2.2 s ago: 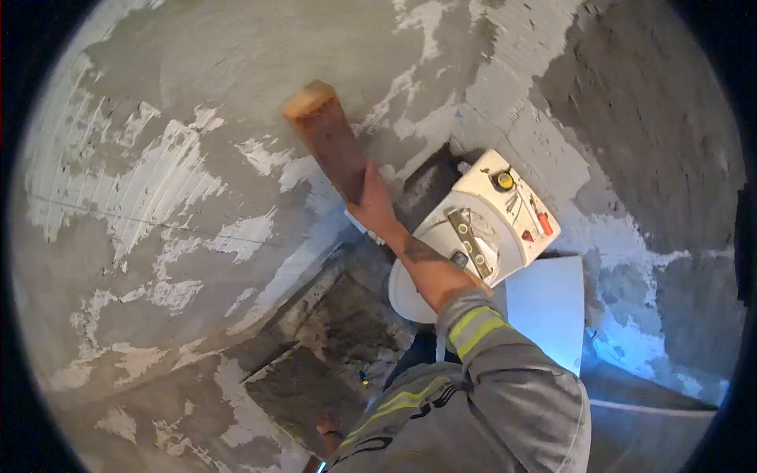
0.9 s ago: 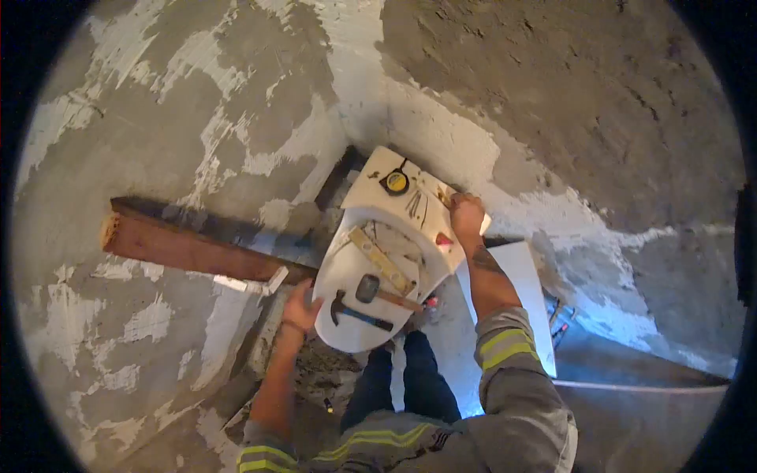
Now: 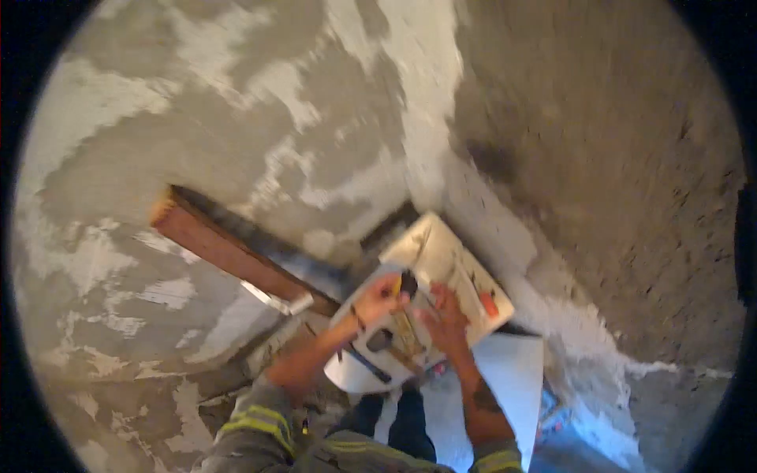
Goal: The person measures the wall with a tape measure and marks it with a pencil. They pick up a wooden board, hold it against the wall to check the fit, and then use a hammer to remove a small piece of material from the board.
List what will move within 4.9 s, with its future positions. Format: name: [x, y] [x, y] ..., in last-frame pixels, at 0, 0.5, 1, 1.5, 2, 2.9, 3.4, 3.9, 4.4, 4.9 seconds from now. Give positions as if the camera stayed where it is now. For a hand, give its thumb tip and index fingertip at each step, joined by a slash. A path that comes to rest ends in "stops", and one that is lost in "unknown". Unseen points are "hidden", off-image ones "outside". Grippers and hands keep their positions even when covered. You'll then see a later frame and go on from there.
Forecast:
yellow and black tape measure: [403, 286] [284, 327] [235, 296] [253, 70] [288, 8] [302, 11] [311, 28] [319, 44] [314, 20] [311, 15]
small pencil: hidden hidden hidden hidden [346, 51] [366, 87] [369, 91] [372, 96] stops
left hand: [406, 298]/[404, 278] [272, 342]/[268, 291] [205, 267]/[211, 239] outside outside outside unknown
right hand: [421, 308]/[438, 299] [287, 348]/[311, 305] [245, 328]/[241, 253] [325, 209]/[353, 167] [300, 76]/[325, 70] [340, 92]/[351, 94] unknown

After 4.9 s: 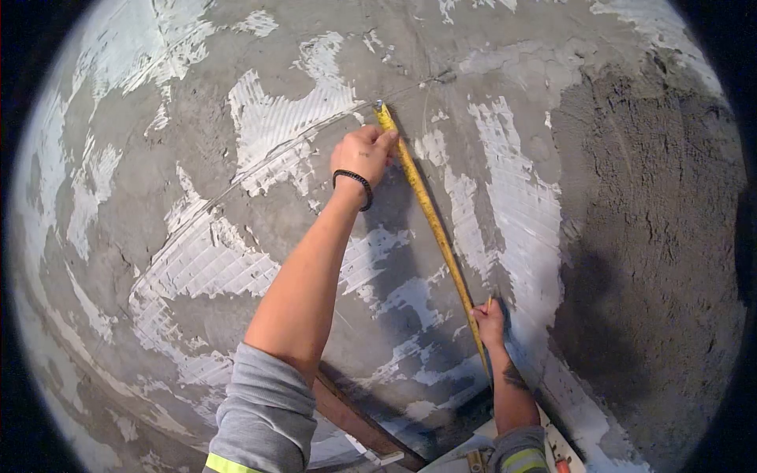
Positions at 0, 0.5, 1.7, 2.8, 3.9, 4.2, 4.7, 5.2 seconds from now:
yellow and black tape measure: [441, 236] [435, 234] [435, 231] [445, 254] [447, 272] [448, 274] [448, 271] [436, 239]
small pencil: [488, 303] [487, 302] hidden hidden [470, 328] [471, 328] [470, 326] hidden
left hand: [394, 130]/[387, 146] [387, 131]/[381, 136] [395, 132]/[383, 144] [381, 120]/[374, 123] [351, 97]/[349, 95] [356, 101]/[351, 97] [359, 106]/[356, 103] [375, 129]/[368, 128]
right hand: [471, 308]/[480, 307] [466, 306]/[480, 308] [471, 334]/[471, 332] [480, 342]/[482, 341] [473, 333]/[475, 330] [473, 333]/[475, 330] [472, 332]/[473, 329] [470, 331]/[469, 327]

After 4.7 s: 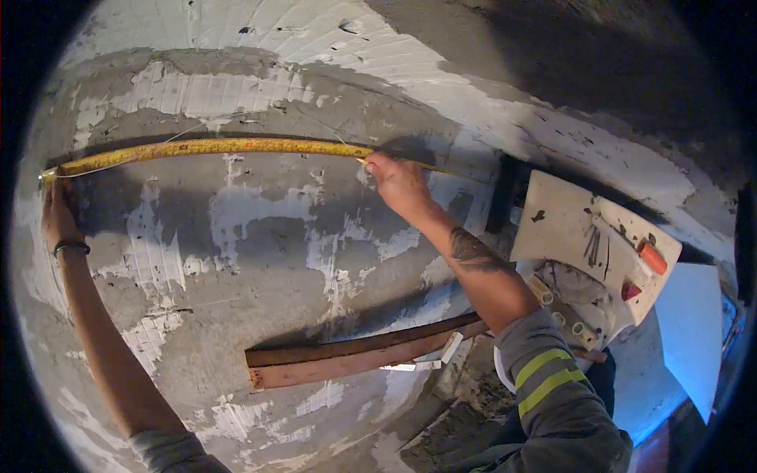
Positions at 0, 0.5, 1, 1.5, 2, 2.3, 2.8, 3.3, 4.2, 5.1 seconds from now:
yellow and black tape measure: [248, 145] [184, 146] [167, 145] [178, 142] [172, 139] [169, 130] [170, 132] [169, 133] [248, 142] [265, 146]
left hand: [57, 176]/[61, 170] [63, 178]/[68, 176] [54, 177]/[65, 182] [68, 171]/[71, 174] [53, 176]/[65, 176] [53, 179]/[67, 186] [47, 184]/[62, 189] [47, 185]/[60, 191] [59, 173]/[66, 171] [52, 187]/[56, 178]

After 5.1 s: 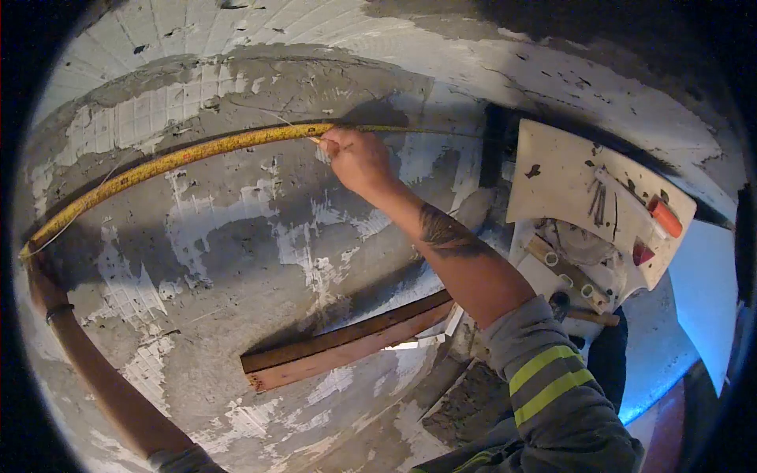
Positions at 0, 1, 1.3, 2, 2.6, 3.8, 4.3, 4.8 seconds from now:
reddish-brown wooden board: [352, 345] [352, 345] [352, 345] [352, 345] [352, 345] [360, 297] [376, 342] [408, 380]
yellow and black tape measure: [213, 148] [209, 149] [211, 149] [213, 151] [199, 414] [198, 418] [231, 425] [249, 462]
left hand: [34, 251]/[36, 241] [32, 246]/[34, 237] [34, 251]/[37, 240] [34, 240]/[41, 229] [162, 411]/[170, 402] [435, 340]/[418, 338] [388, 388]/[369, 373] [412, 429]/[407, 414]
right hand: [324, 139]/[324, 138] [325, 140]/[326, 138] [326, 139]/[324, 139] [415, 211]/[418, 208] [510, 284]/[532, 268] unknown

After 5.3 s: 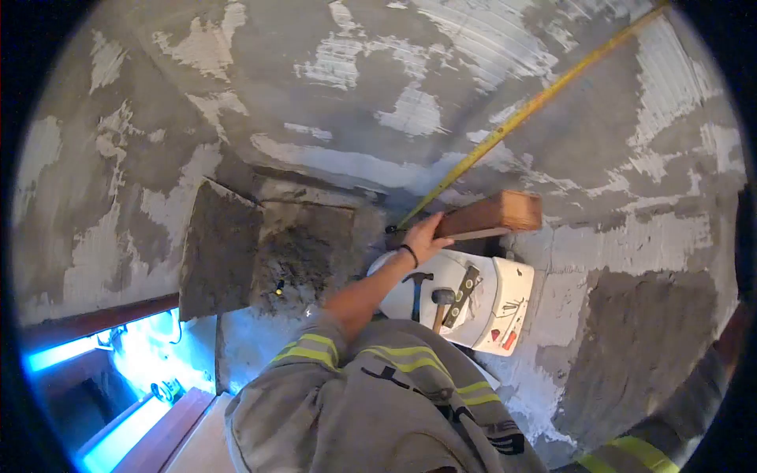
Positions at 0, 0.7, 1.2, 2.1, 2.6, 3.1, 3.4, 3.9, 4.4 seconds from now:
reddish-brown wooden board: [473, 220] [511, 167] [489, 182] stops
yellow and black tape measure: [520, 116] outside [484, 36] [424, 87] [402, 101] [389, 109] [465, 240] [401, 207] [259, 209]
left hand: [450, 238]/[439, 209] [491, 187]/[483, 164] [447, 147]/[440, 127] outside unknown

